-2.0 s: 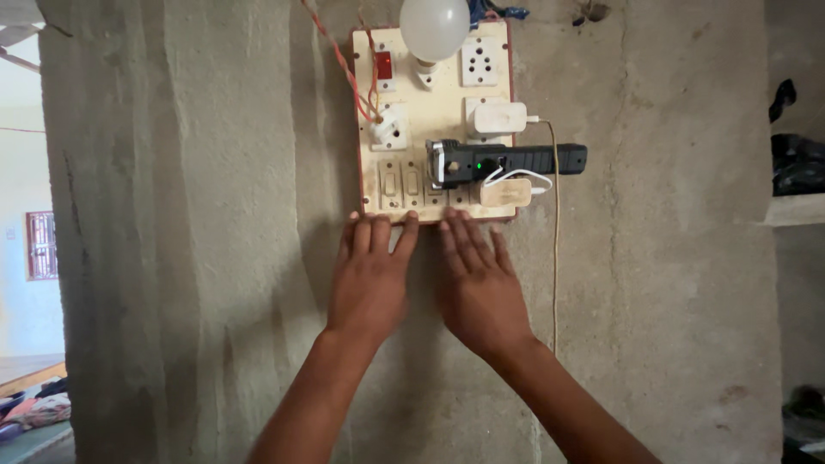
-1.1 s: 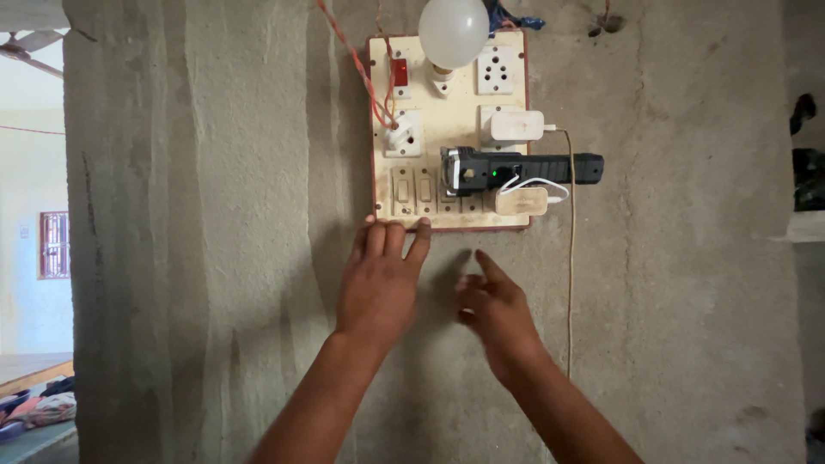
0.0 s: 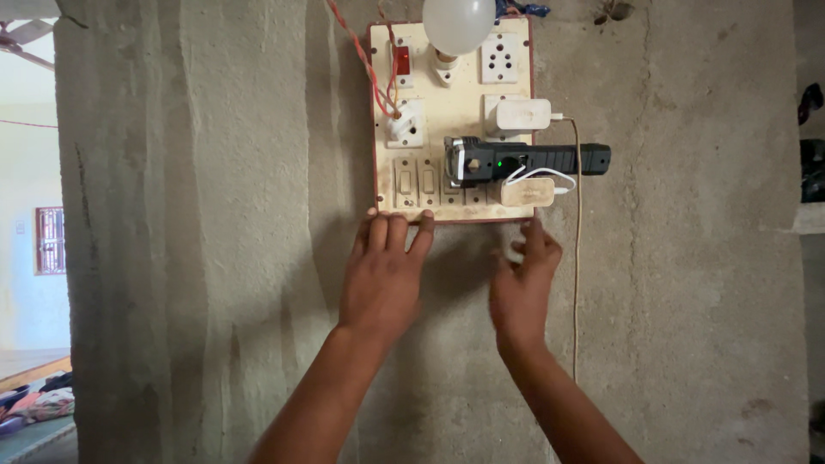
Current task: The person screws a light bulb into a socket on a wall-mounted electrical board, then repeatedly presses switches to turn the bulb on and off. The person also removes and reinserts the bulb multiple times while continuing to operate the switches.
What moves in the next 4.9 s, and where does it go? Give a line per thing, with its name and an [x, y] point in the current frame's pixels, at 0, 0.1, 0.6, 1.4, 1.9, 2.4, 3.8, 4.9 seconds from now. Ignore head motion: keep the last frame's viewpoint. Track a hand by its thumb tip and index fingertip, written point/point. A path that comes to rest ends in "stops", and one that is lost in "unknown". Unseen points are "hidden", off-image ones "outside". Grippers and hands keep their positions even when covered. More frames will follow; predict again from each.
left hand: [407, 272]/[426, 213] [407, 272]/[426, 214] [406, 267]/[427, 215] [406, 267]/[426, 215] [406, 274]/[428, 214] [410, 275]/[425, 211] [379, 266]/[394, 193] [404, 264]/[427, 185]
right hand: [499, 256]/[534, 216] [489, 266]/[512, 209] [463, 269]/[478, 211] [481, 276]/[499, 221] [483, 289]/[488, 223] [477, 279]/[461, 222] [468, 279]/[454, 223] [446, 282]/[428, 225]

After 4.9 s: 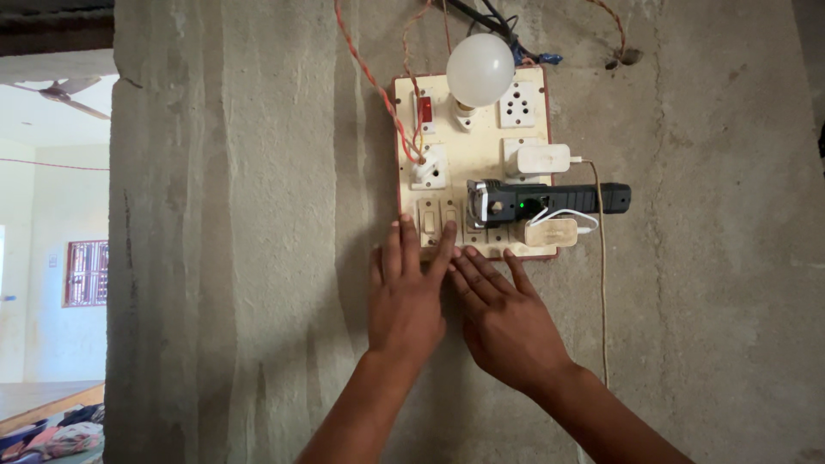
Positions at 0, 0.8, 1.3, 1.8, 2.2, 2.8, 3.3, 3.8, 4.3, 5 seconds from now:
left hand: [429, 298]/[451, 224] [412, 294]/[412, 221] [415, 294]/[418, 222] [415, 296]/[420, 224] [429, 300]/[425, 219] [419, 301]/[426, 220] [417, 294]/[426, 216] [415, 293]/[420, 216] [421, 290]/[421, 216] [422, 299]/[420, 217]
right hand: [472, 316]/[453, 261] [466, 303]/[446, 238] [449, 288]/[439, 226] [448, 296]/[447, 230] [431, 295]/[435, 229] [449, 301]/[446, 236] [448, 299]/[444, 237] [449, 306]/[446, 231] [456, 303]/[450, 236] [446, 303]/[442, 237]

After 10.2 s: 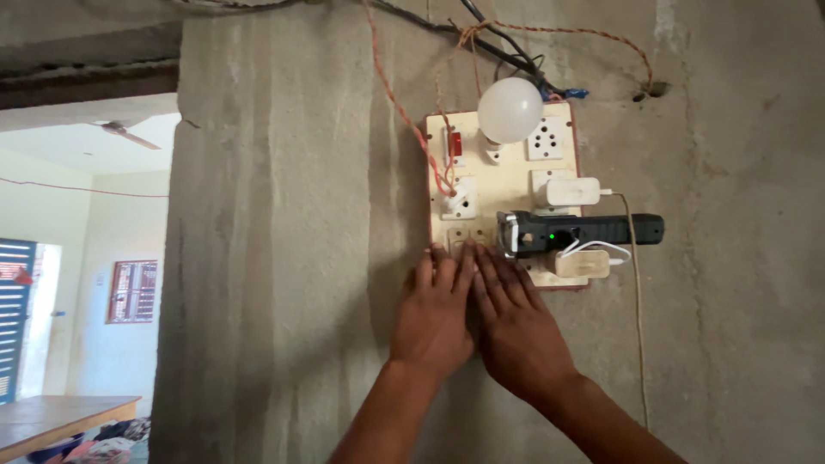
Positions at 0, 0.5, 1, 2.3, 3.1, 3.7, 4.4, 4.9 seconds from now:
right hand: [484, 320]/[476, 262] [484, 320]/[479, 267] [497, 332]/[479, 269] [487, 332]/[479, 275] [480, 321]/[474, 263] [491, 328]/[480, 262] [492, 332]/[482, 266] [481, 319]/[483, 263]

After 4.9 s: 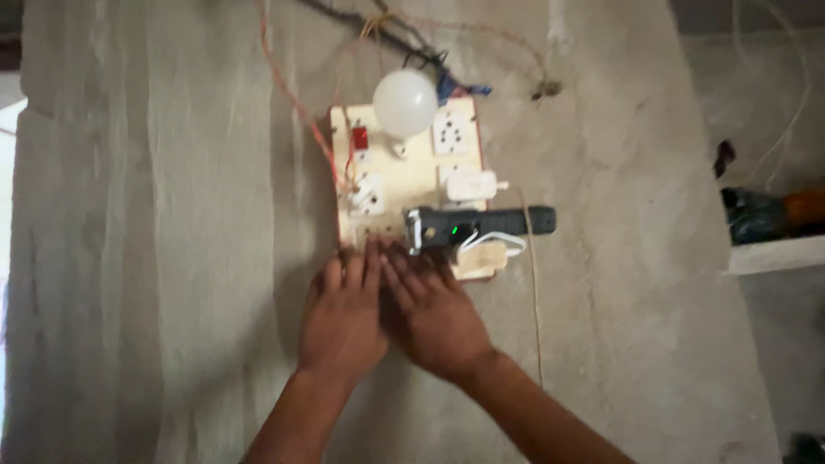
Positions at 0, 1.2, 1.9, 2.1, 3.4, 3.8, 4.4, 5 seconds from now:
left hand: [380, 317]/[370, 240] [382, 329]/[383, 243] [397, 328]/[388, 260] [394, 336]/[388, 263] [372, 352]/[362, 272] [367, 345]/[362, 276] stops
right hand: [389, 317]/[387, 259] [421, 316]/[404, 259] [435, 341]/[428, 276] [440, 339]/[432, 273] [417, 334]/[415, 275] [398, 345]/[384, 285] [427, 337]/[420, 276] [422, 336]/[419, 278]

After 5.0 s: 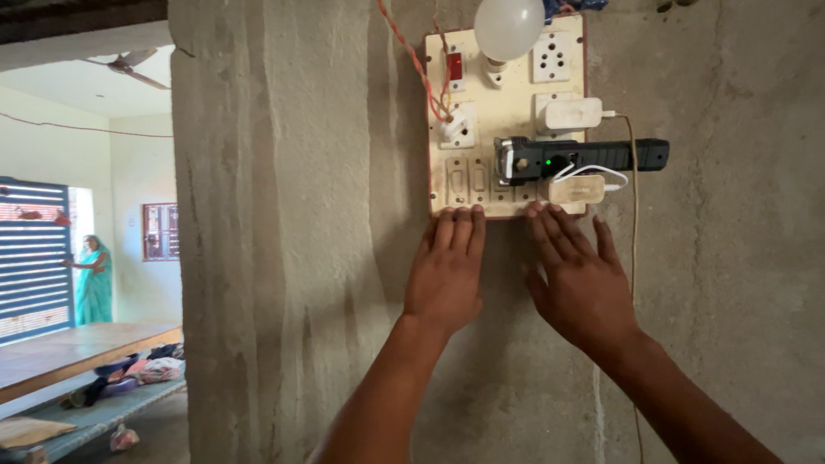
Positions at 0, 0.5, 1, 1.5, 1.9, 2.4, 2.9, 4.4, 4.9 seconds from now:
left hand: [472, 279]/[476, 208] [474, 274]/[474, 215] [475, 275]/[472, 217] [473, 276]/[473, 220] [474, 278]/[476, 219] [476, 278]/[469, 223] [470, 283]/[467, 238] [460, 250]/[459, 181] [462, 261]/[458, 184]
right hand: [531, 269]/[533, 211] [505, 260]/[495, 199] [497, 249]/[483, 197] [504, 251]/[486, 199] [516, 257]/[486, 197] [501, 251]/[485, 186] [488, 238]/[479, 182] [493, 261]/[478, 195] [493, 262]/[478, 194]

